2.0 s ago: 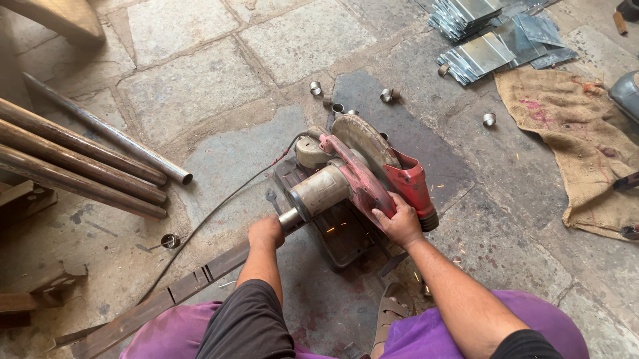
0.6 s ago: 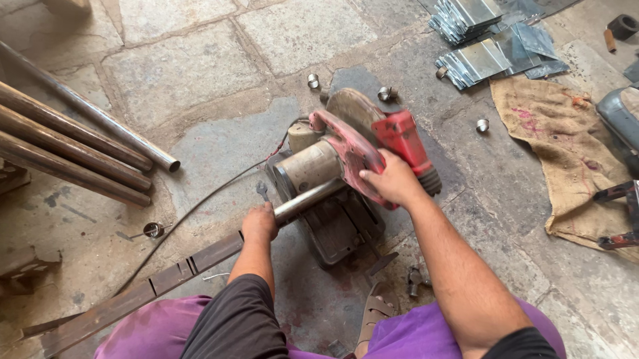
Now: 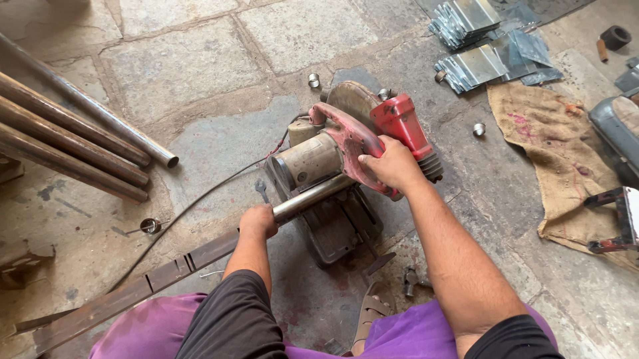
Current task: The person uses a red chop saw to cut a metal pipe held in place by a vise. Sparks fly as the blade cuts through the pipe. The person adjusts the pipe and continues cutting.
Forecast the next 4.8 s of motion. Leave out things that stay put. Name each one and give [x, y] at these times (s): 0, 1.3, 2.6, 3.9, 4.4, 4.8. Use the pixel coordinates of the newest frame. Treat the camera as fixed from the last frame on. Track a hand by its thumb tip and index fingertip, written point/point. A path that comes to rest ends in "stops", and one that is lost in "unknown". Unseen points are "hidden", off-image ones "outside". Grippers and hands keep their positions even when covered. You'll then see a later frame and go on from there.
red chop saw: [347, 150] [352, 163] [352, 168] [352, 172] stops
shiny metal pipe: [308, 198] [286, 207] stops
right hand: [360, 159]/[370, 148] [366, 186]/[378, 170] [368, 191]/[378, 177] [369, 200]/[379, 186] [369, 203]/[379, 189] [369, 206]/[381, 191]

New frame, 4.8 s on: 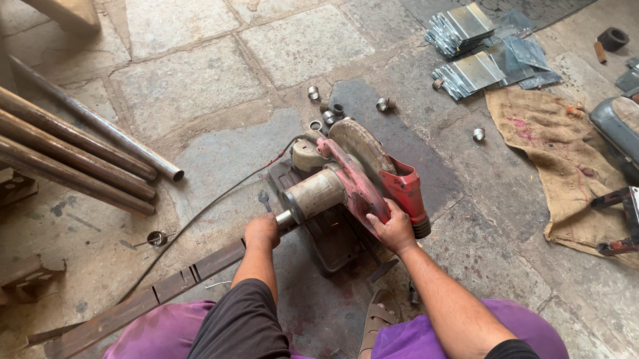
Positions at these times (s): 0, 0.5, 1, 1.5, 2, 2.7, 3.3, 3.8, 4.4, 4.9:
red chop saw: [348, 184] [347, 174] [342, 143] [345, 160] [346, 170] [349, 173] stops
shiny metal pipe: [285, 218] [284, 219] [314, 201] [307, 206] [297, 213] [288, 217] stops
right hand: [368, 215]/[379, 199] [363, 198]/[374, 180] [350, 147]/[357, 140] [359, 174]/[370, 160] [361, 189]/[376, 171] [364, 194]/[375, 179] stops

